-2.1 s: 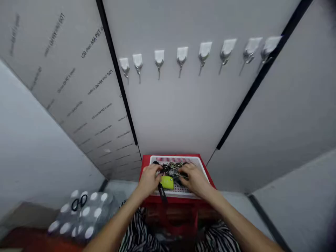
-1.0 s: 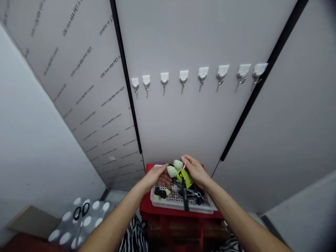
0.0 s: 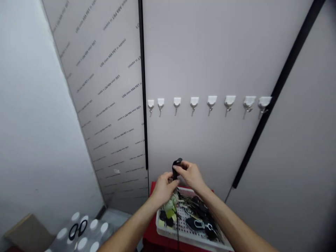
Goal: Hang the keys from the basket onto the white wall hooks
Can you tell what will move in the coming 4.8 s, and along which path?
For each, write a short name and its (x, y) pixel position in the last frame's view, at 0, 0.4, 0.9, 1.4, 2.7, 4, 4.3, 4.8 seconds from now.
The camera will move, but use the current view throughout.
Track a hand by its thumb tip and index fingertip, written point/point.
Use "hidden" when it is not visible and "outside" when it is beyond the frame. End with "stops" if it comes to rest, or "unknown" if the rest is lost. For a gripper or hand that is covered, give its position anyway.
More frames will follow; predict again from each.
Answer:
strap keychain with lime tag and pale green charms: (171, 203) (160, 186) (148, 153) (149, 149) (153, 149) stops
black fob with black and brown strap: hidden hidden hidden hidden hidden (169, 153) (160, 137) (160, 137)
left hand: (179, 183)/(181, 180) (170, 166)/(166, 165) (152, 129)/(151, 131) (153, 125)/(152, 126) (168, 200)/(170, 203) (165, 128)/(164, 125) (160, 110)/(160, 110) (159, 113)/(158, 114)
right hand: (175, 166)/(174, 169) (160, 151)/(160, 148) (147, 119)/(150, 120) (149, 114)/(150, 115) (197, 203)/(194, 202) (166, 142)/(165, 141) (160, 124)/(159, 125) (159, 124)/(158, 128)

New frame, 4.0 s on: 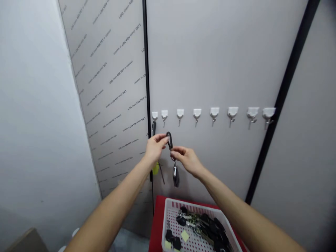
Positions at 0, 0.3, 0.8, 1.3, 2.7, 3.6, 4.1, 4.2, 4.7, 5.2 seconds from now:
black fob with black and brown strap: (174, 165) (163, 147) (164, 147) (168, 149) stops
key bunch with round gold wheel charm: hidden hidden hidden (195, 220) (189, 223) (193, 208) (188, 188) (187, 188) (187, 188) (178, 135)
left hand: (169, 139)/(168, 136) (164, 121)/(164, 121) (163, 123)/(162, 124) (179, 179)/(181, 176) (183, 226)/(184, 219) (192, 207)/(192, 205) (189, 189)/(188, 187) (186, 188)/(185, 187) (188, 174)/(189, 179) (177, 121)/(178, 123)
right hand: (171, 153)/(169, 152) (164, 135)/(163, 135) (164, 135)/(162, 138) (191, 187)/(187, 184) (196, 231)/(194, 223) (196, 227)/(191, 219) (201, 199)/(198, 200) (201, 197)/(201, 202) (192, 173)/(193, 179) (182, 121)/(181, 124)

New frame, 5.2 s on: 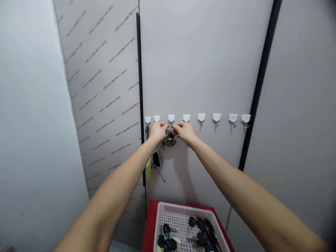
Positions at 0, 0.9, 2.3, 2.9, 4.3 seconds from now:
key bunch with silver clip: outside outside (197, 229) (177, 148) (185, 144)
left hand: (168, 126)/(169, 128) (182, 201)/(184, 200) (191, 215)/(193, 215) (175, 137)/(174, 135) (188, 238)/(190, 229)
right hand: (173, 126)/(172, 129) (196, 206)/(193, 207) (198, 225)/(197, 230) (178, 138)/(177, 140) (204, 234)/(202, 230)

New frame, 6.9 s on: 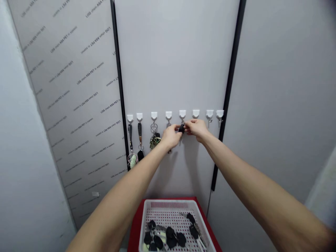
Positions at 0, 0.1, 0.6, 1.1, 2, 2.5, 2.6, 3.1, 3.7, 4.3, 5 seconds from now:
ring of black-headed keys: (175, 238) (175, 238) (171, 237) (172, 228) (190, 138) (196, 128) (195, 128) stops
splayed bunch of black-headed keys: (193, 227) (193, 227) (193, 227) (193, 227) (193, 227) (193, 227) (193, 227) (193, 227) (191, 235) (191, 234) (189, 187)
left hand: (181, 133)/(181, 127) (179, 141)/(179, 134) (167, 237)/(170, 227) (168, 225)/(170, 218) (191, 141)/(188, 133) (198, 132)/(198, 125) (198, 133)/(197, 126) (176, 204)/(178, 199) (185, 242)/(182, 219) (183, 238)/(183, 229) (191, 191)/(195, 186)
right hand: (185, 123)/(185, 125) (187, 126)/(186, 126) (179, 242)/(174, 228) (176, 221)/(176, 226) (193, 132)/(194, 133) (199, 121)/(199, 122) (198, 122)/(198, 123) (197, 192)/(191, 190) (188, 223)/(184, 222) (196, 236)/(194, 235) (193, 184)/(193, 187)

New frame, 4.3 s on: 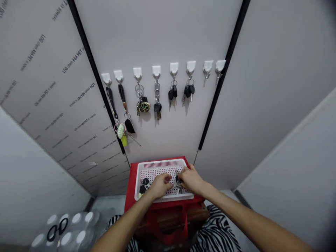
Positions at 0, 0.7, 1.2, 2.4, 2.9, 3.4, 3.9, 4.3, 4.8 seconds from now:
splayed bunch of black-headed keys: (179, 182) (179, 148) (209, 84) (205, 87) stops
dark keys on a large ring: (145, 184) (145, 184) (145, 184) (143, 187) (156, 164) (202, 109) (216, 89) stops
left hand: (172, 186)/(172, 179) (180, 151)/(185, 146) (206, 90)/(207, 81) (141, 186)/(145, 181) (153, 168)/(158, 161) (199, 120)/(201, 114) (212, 105)/(212, 97) (198, 145)/(195, 140) (176, 180)/(173, 180)
right hand: (183, 183)/(181, 182) (183, 145)/(182, 147) (213, 74)/(216, 74) (148, 187)/(149, 188) (160, 159)/(161, 161) (211, 99)/(211, 101) (227, 78)/(226, 79) (200, 137)/(196, 133) (172, 179)/(171, 178)

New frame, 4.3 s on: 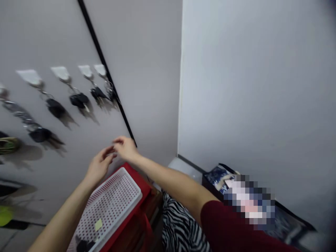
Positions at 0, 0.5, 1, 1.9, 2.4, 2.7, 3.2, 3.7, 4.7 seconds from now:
strap keychain with lime tag and pale green charms: (4, 213) (4, 213) (4, 213) (4, 213) (4, 213) outside outside (75, 233) outside
black fob with black and brown strap: (8, 189) (8, 189) (8, 189) (8, 189) outside outside outside (73, 222) (60, 228)
key bunch with round gold wheel charm: (8, 144) (8, 144) (8, 144) (8, 144) (8, 144) outside outside (102, 207) (102, 207)
key bunch with silver clip: (37, 132) (37, 132) (37, 132) (37, 132) (37, 132) (37, 132) (37, 132) (37, 132) (24, 113)
pair of black-headed keys on a ring: (55, 107) (55, 107) (55, 107) (55, 107) (55, 107) (55, 107) (55, 107) (55, 107) (28, 77)
left hand: (114, 153)/(115, 148) (114, 200)/(114, 200) (113, 203)/(115, 199) outside outside outside outside (73, 200)/(75, 187) outside
right hand: (117, 143)/(113, 141) (112, 201)/(113, 199) (113, 201)/(116, 198) outside outside outside outside (77, 178)/(76, 183) (22, 68)/(27, 76)

